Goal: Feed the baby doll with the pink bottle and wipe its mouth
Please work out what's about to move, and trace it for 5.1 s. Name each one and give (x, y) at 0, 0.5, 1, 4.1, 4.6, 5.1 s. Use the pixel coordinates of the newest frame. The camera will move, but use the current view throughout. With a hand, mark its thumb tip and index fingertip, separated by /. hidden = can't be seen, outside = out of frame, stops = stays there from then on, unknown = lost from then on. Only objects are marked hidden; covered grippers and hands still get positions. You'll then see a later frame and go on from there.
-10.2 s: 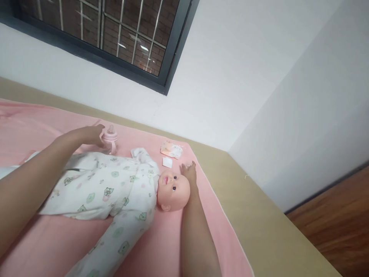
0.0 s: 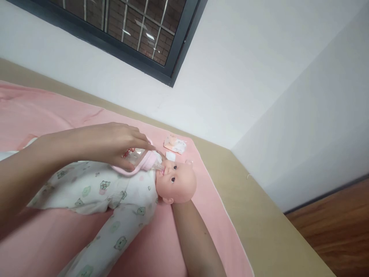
pink baby bottle: hidden hidden (129, 125) (111, 129) stops

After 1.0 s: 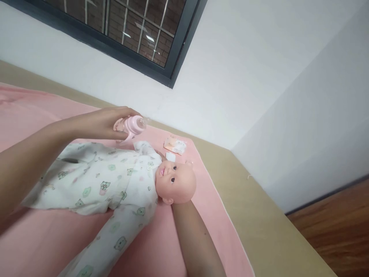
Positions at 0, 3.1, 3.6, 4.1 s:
baby doll in white pajamas: (117, 182) (120, 189) stops
pink baby bottle: (129, 126) (111, 131) stops
left hand: (130, 134)/(140, 121) (194, 165)/(187, 168) (197, 165)/(186, 175) (198, 171)/(184, 178)
right hand: (154, 164)/(156, 164) (179, 194)/(170, 202) unknown

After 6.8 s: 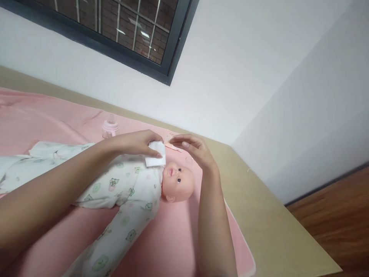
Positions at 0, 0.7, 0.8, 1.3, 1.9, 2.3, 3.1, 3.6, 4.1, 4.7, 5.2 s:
folded white wipe: (156, 155) (162, 169) (162, 169) (164, 172) (164, 165) (165, 162) (168, 161) (169, 169) (170, 166) (164, 171) (163, 170)
left hand: (162, 156)/(159, 154) (168, 171)/(163, 169) (166, 171)/(163, 170) (166, 172)/(165, 173) (165, 164)/(164, 166) (166, 164)/(169, 165) (167, 162)/(172, 163) (171, 170)/(173, 171) (173, 166)/(170, 166) (167, 170)/(159, 168) (167, 169)/(162, 170)
right hand: (182, 144)/(175, 140) (179, 156)/(176, 154) stops

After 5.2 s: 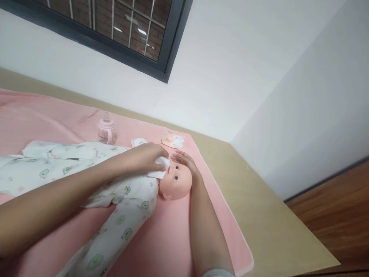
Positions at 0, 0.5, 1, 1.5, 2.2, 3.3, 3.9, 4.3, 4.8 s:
folded white wipe: (160, 168) (160, 164) (164, 162) (167, 168) (167, 164) (163, 162) (164, 161) (167, 165) (167, 165)
left hand: (163, 167)/(159, 168) (162, 163)/(159, 165) (164, 162)/(162, 164) (167, 168)/(171, 171) (167, 163)/(169, 165) (162, 162)/(164, 164) (163, 160)/(166, 164) (164, 162)/(171, 168) (164, 162)/(170, 168)

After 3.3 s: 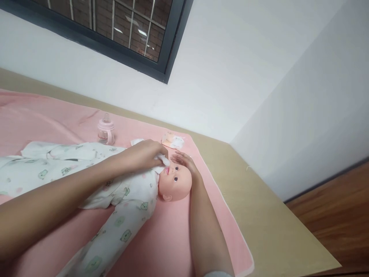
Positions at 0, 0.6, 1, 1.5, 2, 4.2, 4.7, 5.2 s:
pink baby bottle: (105, 131) (105, 131) (105, 131) (105, 131) (105, 131) hidden (107, 127) (135, 124)
folded white wipe: (163, 162) (164, 161) (167, 165) (166, 165) (165, 149) (170, 156) stops
left hand: (161, 162)/(163, 165) (163, 161)/(166, 164) (164, 162)/(171, 169) (164, 163)/(170, 169) (162, 151)/(168, 153) unknown
right hand: (179, 156)/(177, 153) (179, 156)/(176, 153) (179, 156)/(176, 153) (179, 156)/(176, 152) (179, 154)/(177, 152) (187, 157)/(192, 151) (186, 161)/(194, 154) (186, 151)/(194, 145)

